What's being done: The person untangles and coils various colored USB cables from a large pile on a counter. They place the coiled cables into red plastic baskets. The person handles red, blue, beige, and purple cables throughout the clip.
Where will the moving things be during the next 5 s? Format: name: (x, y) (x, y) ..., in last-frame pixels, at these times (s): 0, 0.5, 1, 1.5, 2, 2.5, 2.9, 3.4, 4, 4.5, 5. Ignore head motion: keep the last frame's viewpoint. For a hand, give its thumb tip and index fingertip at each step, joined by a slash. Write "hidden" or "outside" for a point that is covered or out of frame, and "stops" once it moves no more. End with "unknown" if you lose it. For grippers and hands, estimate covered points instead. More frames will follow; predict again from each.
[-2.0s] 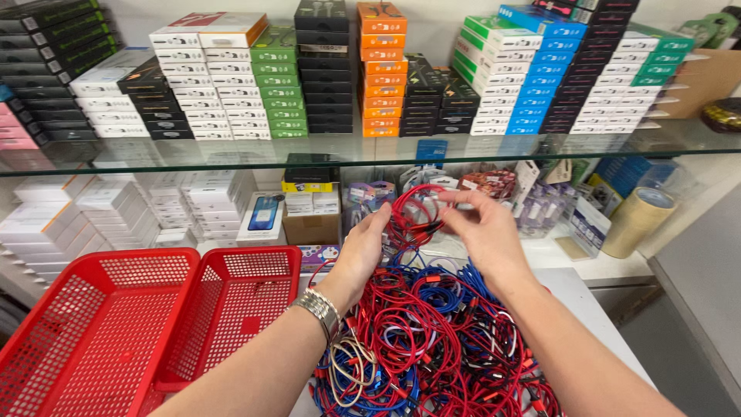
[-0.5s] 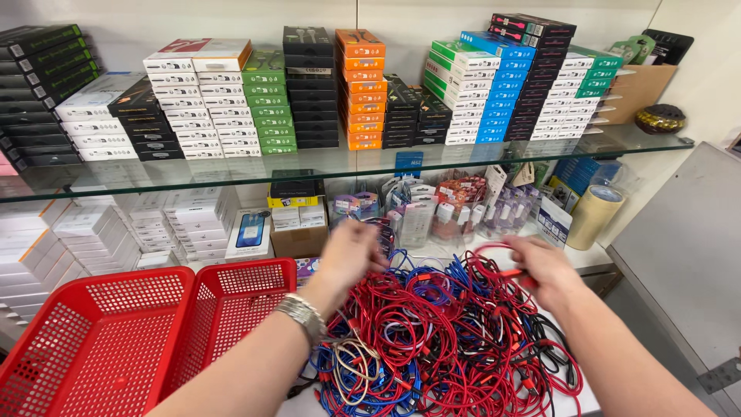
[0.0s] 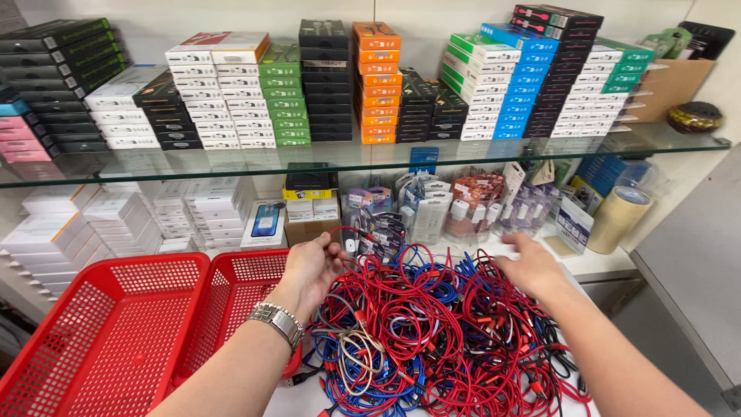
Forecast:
red braided USB cable: (405, 257) (432, 241) (484, 209) (426, 238) (379, 243) (395, 252) (393, 236) (342, 248) (345, 245) (385, 233) (415, 283)
left hand: (324, 235)/(331, 241) (391, 275)/(386, 269) (388, 182)/(391, 196) (437, 223)/(438, 240) (383, 227)/(386, 249) (383, 263)/(367, 271) (389, 232)/(381, 261) (330, 172)/(345, 187) (350, 212)/(356, 209) (367, 188)/(390, 191) (421, 261)/(417, 304)
right hand: (495, 259)/(501, 243) (441, 206)/(433, 201) (573, 227)/(570, 230) (458, 234)/(448, 228) (416, 247)/(409, 236) (454, 237)/(449, 205) (435, 231)/(431, 234) (370, 319)/(354, 333) (389, 314)/(377, 333) (397, 274)/(382, 281) (459, 243)/(454, 247)

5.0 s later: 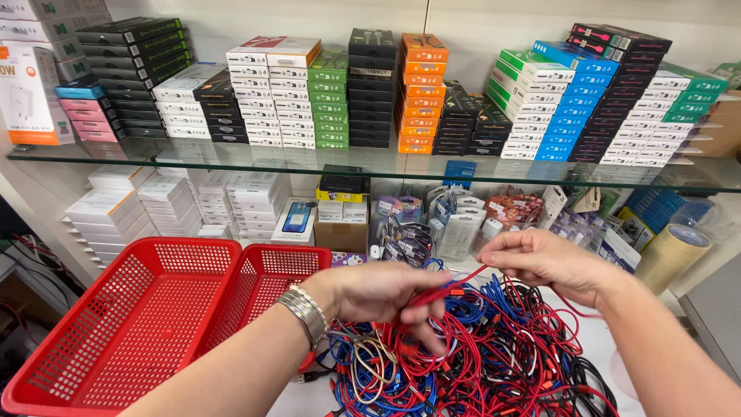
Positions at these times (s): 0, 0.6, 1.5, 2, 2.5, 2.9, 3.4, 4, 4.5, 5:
red braided USB cable: (438, 294) (382, 240) (384, 222) (435, 250) (402, 223) (377, 225) (393, 242) (376, 268) (358, 259) (278, 266)
left hand: (446, 273)/(438, 315) (411, 255)/(395, 249) (406, 218)/(399, 219) (440, 262)/(425, 274) (372, 197)/(376, 200) (390, 216)/(395, 229) (386, 207)/(394, 221) (383, 245)/(390, 265) (353, 266)/(353, 258) (268, 269)/(260, 268)
right hand: (487, 259)/(480, 263) (439, 300)/(432, 303) (404, 300)/(393, 300) (509, 221)/(493, 214) (495, 236)/(490, 245) (380, 334)/(370, 339) (438, 272)/(429, 269) (391, 258)/(404, 230) (359, 257)/(363, 258) (292, 268)/(294, 264)

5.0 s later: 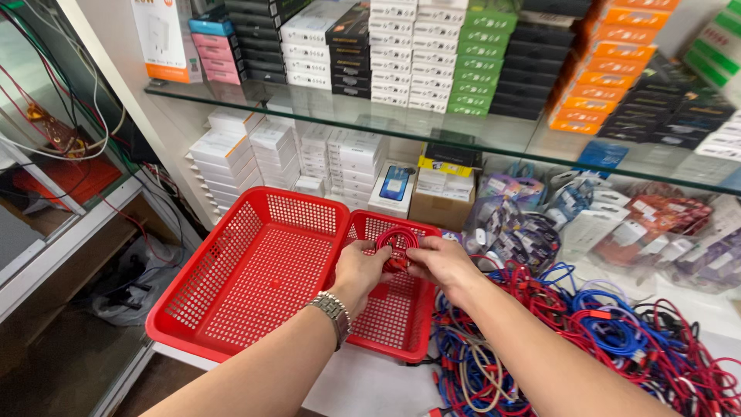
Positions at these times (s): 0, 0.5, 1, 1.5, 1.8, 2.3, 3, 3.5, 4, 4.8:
red braided USB cable: (396, 247) (375, 248) (374, 258) stops
red multi-head USB cable: hidden hidden hidden (631, 343) (630, 320) (730, 296) (693, 275) (652, 227) (558, 209) (586, 221)
left hand: (388, 250)/(375, 244) (382, 268)/(377, 259) (430, 244)/(433, 234) (574, 274)/(578, 274) (595, 317)/(590, 322) outside/(740, 282) outside/(735, 339) (656, 198)/(677, 241) (559, 175)/(581, 208) (503, 207)/(504, 210)
right hand: (410, 251)/(410, 245) (384, 257)/(386, 257) (446, 235)/(438, 234) (631, 336)/(626, 314) (656, 320)/(658, 312) outside outside (678, 310)/(668, 279) (607, 262)/(592, 251) outside

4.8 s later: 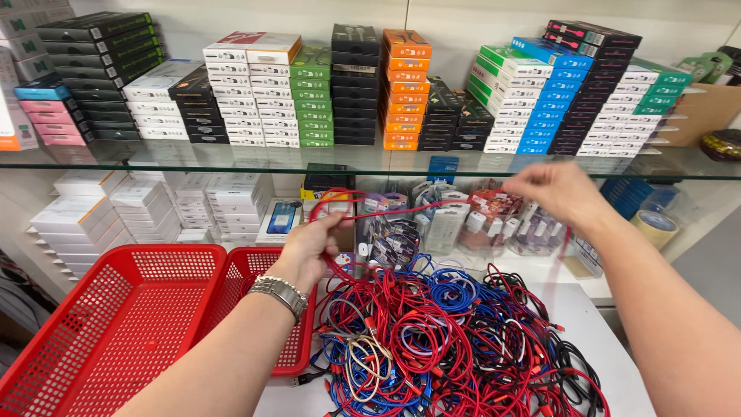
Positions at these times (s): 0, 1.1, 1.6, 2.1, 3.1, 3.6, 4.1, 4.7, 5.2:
red multi-head USB cable: (399, 211) (420, 219) (438, 245) (410, 232) (424, 253) (425, 224) (377, 244) (449, 268) (399, 232)
left hand: (338, 213)/(340, 216) (413, 211)/(429, 233) (428, 223)/(430, 262) (397, 211)/(397, 238) (425, 256)/(430, 278) (403, 156)/(415, 156) (360, 169)/(371, 173) (450, 266)/(443, 285) (408, 206)/(415, 216)
right hand: (510, 185)/(511, 188) (465, 250)/(448, 265) (488, 241)/(482, 229) (483, 236)/(483, 241) (477, 237)/(467, 243) (436, 272)/(424, 287) (450, 286)/(437, 304) (554, 239)/(553, 256) (434, 292)/(416, 320)

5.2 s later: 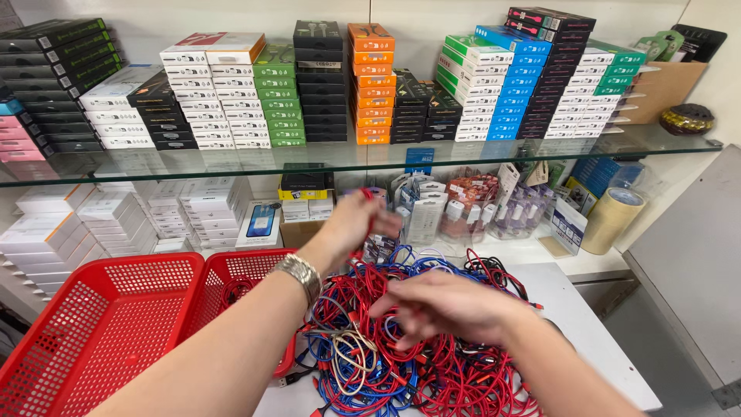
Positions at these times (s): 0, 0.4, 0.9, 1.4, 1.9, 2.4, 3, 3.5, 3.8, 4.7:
red multi-head USB cable: (368, 226) (415, 262) (398, 256) (418, 246) (396, 273) (418, 257) (407, 246) (390, 248) (318, 257) (233, 289)
left hand: (375, 200)/(383, 209) (415, 233)/(421, 264) (402, 248)/(402, 261) (404, 205)/(413, 213) (412, 254)/(403, 281) (412, 245)/(411, 253) (396, 247)/(386, 247) (380, 243)/(383, 250) (311, 254)/(314, 254) (238, 310)/(233, 307)
right hand: (403, 282)/(387, 311) (493, 233)/(485, 240) (422, 273)/(406, 293) (425, 275)/(408, 277) (418, 263)/(413, 263) (438, 237)/(429, 234) (429, 231)/(428, 232) (411, 247)/(392, 246) (344, 251)/(339, 253) (250, 284)/(255, 283)

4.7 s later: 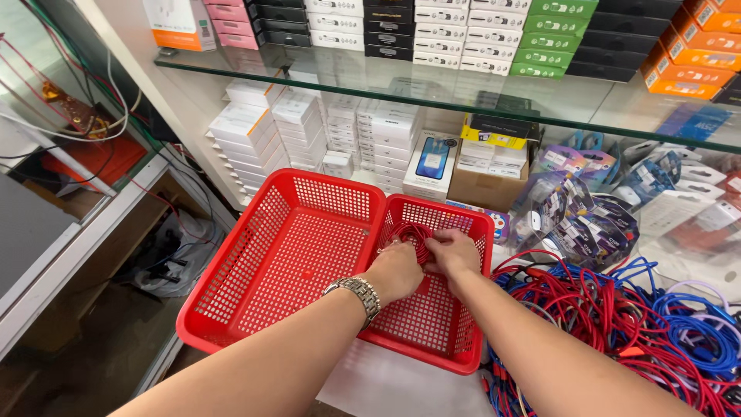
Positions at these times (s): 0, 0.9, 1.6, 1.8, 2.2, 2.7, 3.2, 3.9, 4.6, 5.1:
red multi-head USB cable: (412, 242) (424, 256) stops
blue braided USB cable: (692, 327) hidden (678, 331) (730, 314) outside outside outside (669, 281) outside (651, 315)
left hand: (414, 268)/(407, 260) (630, 268)/(628, 260) (727, 329)/(701, 342) (731, 337)/(714, 344) outside (587, 262)/(595, 238) (573, 234)/(580, 216) (624, 249)/(635, 220) outside (682, 291)/(685, 298)
right hand: (428, 241)/(430, 240) (654, 265)/(633, 261) outside outside outside outside outside outside outside outside

